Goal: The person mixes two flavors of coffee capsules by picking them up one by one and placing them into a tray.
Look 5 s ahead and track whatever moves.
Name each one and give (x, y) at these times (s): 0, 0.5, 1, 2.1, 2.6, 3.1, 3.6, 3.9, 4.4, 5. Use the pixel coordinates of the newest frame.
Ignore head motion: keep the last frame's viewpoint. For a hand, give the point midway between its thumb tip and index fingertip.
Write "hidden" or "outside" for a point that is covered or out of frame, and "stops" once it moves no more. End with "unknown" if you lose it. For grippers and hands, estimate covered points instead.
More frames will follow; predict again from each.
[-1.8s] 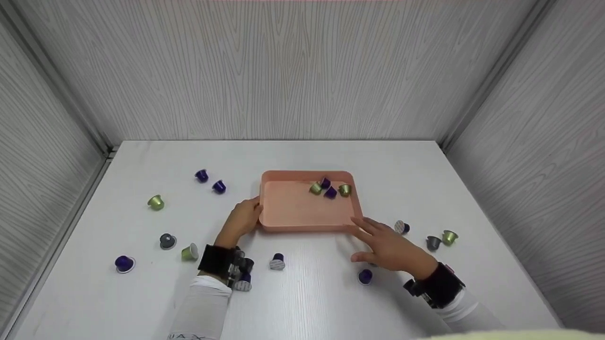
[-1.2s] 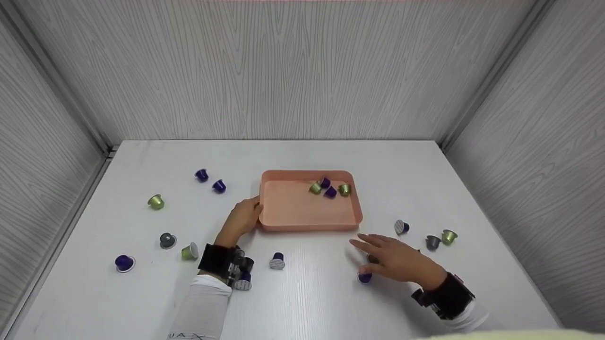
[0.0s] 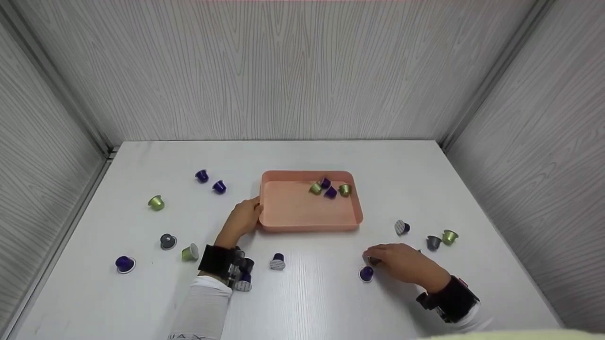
gray coffee capsule: (373, 260) (374, 258) (372, 249) (355, 212) (344, 201) (332, 194) (318, 188) (310, 188) (298, 190) (302, 185)
right hand: (367, 254) (369, 254) (366, 244) (349, 210) (337, 195) (326, 189) (312, 182) (303, 182) (293, 185) (300, 182)

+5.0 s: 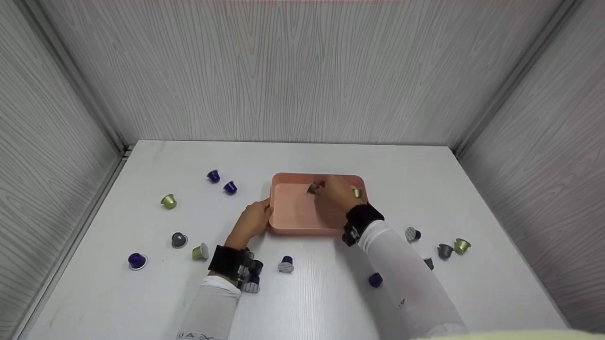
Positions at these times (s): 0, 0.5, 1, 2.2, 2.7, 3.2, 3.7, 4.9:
purple coffee capsule: (375, 280) (375, 280) (375, 280) hidden (376, 279) (375, 278) (372, 272) (352, 231)
right hand: (311, 185) (318, 185) (329, 204) (357, 265) (367, 276) (369, 275) (368, 270) (348, 229)

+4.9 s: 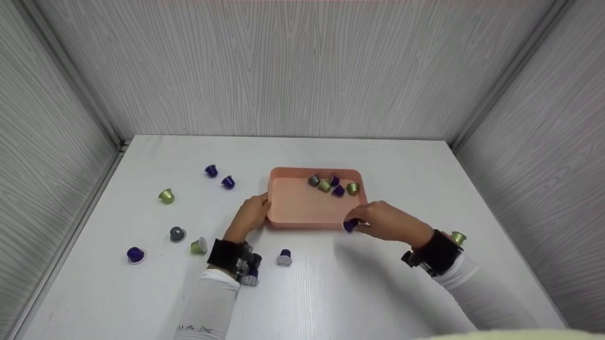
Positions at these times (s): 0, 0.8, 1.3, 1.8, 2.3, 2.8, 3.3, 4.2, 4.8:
purple coffee capsule: (350, 225) (330, 192) (317, 179) (311, 176) (309, 183) stops
right hand: (346, 223) (327, 189) (315, 174) (307, 171) (305, 178) (304, 181) (310, 180) (327, 182) (355, 192)

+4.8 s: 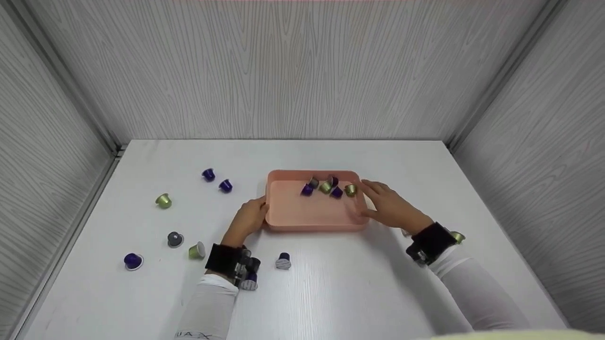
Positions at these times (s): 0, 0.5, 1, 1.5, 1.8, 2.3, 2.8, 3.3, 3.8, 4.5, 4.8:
purple coffee capsule: hidden hidden (409, 227) (410, 229) (409, 229) (408, 227) (400, 216) (386, 204) (360, 193) (332, 186) (325, 183)
right hand: (354, 193) (380, 208) (399, 224) (404, 223) (403, 224) (403, 221) (393, 213) (378, 202) (352, 192) (318, 182) (314, 179)

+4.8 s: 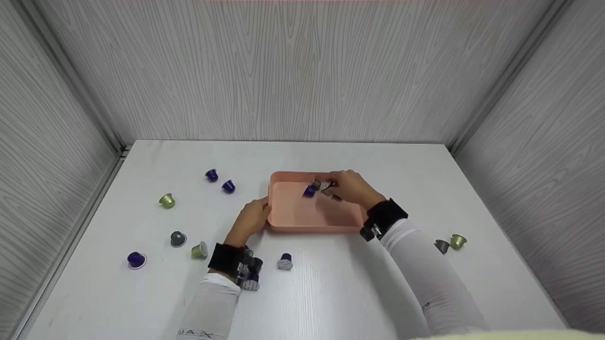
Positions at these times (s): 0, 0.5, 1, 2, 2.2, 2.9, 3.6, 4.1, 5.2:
right hand: (317, 180) (316, 182) (318, 184) (330, 193) (336, 193) (370, 198) (401, 209) (409, 233) (413, 250)

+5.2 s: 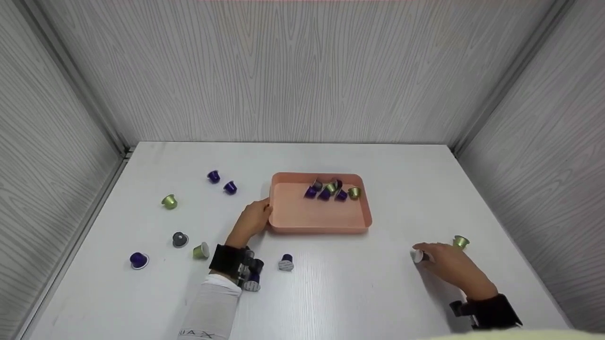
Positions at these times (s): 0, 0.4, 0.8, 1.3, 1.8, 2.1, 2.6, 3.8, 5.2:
gray coffee capsule: (419, 255) (416, 253) (411, 242) (402, 226) (392, 211) (388, 205) (378, 197) (347, 197) (346, 204)
right hand: (414, 252) (411, 250) (406, 238) (395, 222) (385, 208) (381, 202) (373, 192) (343, 194) (362, 199)

